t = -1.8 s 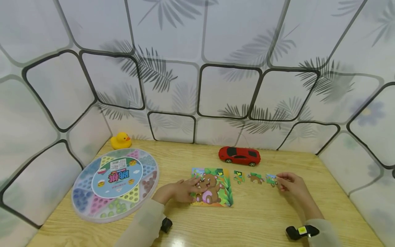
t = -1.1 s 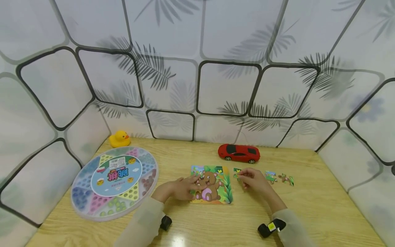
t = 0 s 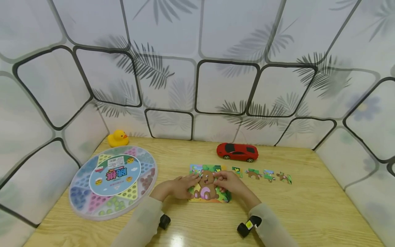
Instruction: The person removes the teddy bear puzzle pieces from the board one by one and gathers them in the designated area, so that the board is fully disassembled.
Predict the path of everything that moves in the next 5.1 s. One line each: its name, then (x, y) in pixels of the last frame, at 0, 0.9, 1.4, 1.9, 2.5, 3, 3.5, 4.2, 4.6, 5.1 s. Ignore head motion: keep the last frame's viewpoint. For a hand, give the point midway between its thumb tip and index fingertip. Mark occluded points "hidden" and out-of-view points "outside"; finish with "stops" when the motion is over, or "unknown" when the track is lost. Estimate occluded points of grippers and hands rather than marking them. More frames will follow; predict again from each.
brown bear-face puzzle piece: (209, 181) (209, 181) (208, 181) (208, 181) (209, 182) (214, 180) (231, 177) (265, 176) (291, 174) (303, 177)
right hand: (213, 179) (213, 177) (211, 178) (212, 178) (213, 177) (218, 175) (233, 173) (270, 172) (294, 169) (306, 173)

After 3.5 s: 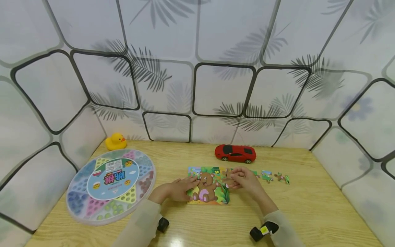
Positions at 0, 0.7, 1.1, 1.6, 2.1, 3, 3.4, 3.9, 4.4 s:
brown bear-face puzzle piece: (229, 178) (263, 176) (288, 174) (300, 177) stops
right hand: (231, 174) (267, 172) (291, 170) (303, 173) (301, 175) (300, 174) (290, 168) (263, 168) (234, 174)

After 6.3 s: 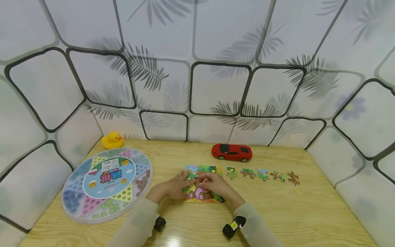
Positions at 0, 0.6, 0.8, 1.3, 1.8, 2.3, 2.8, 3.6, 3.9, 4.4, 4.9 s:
bear-paw puzzle piece with leaves: (192, 181) (191, 180) (191, 180) (191, 181) (191, 181) (192, 180) (194, 181) (227, 182) (233, 185) stops
right hand: (198, 181) (197, 180) (197, 180) (197, 179) (197, 178) (198, 178) (200, 176) (233, 178) (240, 181) stops

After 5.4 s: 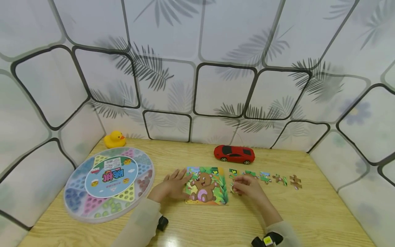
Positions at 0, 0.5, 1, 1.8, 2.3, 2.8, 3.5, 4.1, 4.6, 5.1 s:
green leafy corner puzzle piece: (220, 197) (220, 197) (220, 197) (219, 196) (218, 195) (218, 195) (218, 194) (219, 196) (232, 190) (250, 188)
right hand: (233, 181) (212, 185) (211, 185) (218, 193) (218, 194) (218, 195) (217, 195) (221, 190) (236, 185) (253, 183)

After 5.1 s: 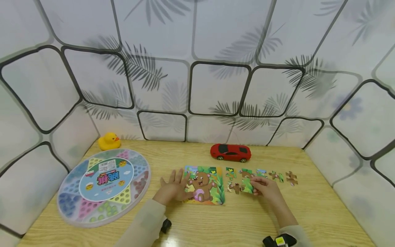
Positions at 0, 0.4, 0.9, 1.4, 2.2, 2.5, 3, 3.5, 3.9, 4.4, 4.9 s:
pink and brown bear-belly puzzle piece: (202, 197) (202, 197) (202, 197) (202, 197) (202, 197) (202, 197) (202, 197) (203, 195) (203, 194) (205, 192) (226, 188)
right hand: (250, 181) (254, 183) (254, 185) (248, 180) (213, 188) (210, 190) (208, 192) (208, 189) (209, 189) (212, 187) (232, 182)

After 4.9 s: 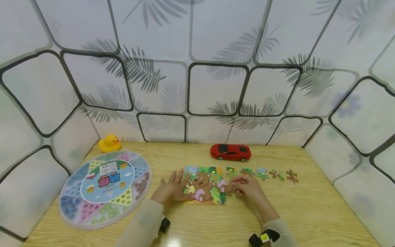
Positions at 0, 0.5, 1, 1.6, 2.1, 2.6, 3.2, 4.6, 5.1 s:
pink and brown bear-belly puzzle piece: (226, 187) (257, 188) (269, 190) stops
right hand: (232, 182) (262, 182) (274, 186) (274, 184) (260, 174) (227, 171) (199, 186) (195, 188) (196, 187)

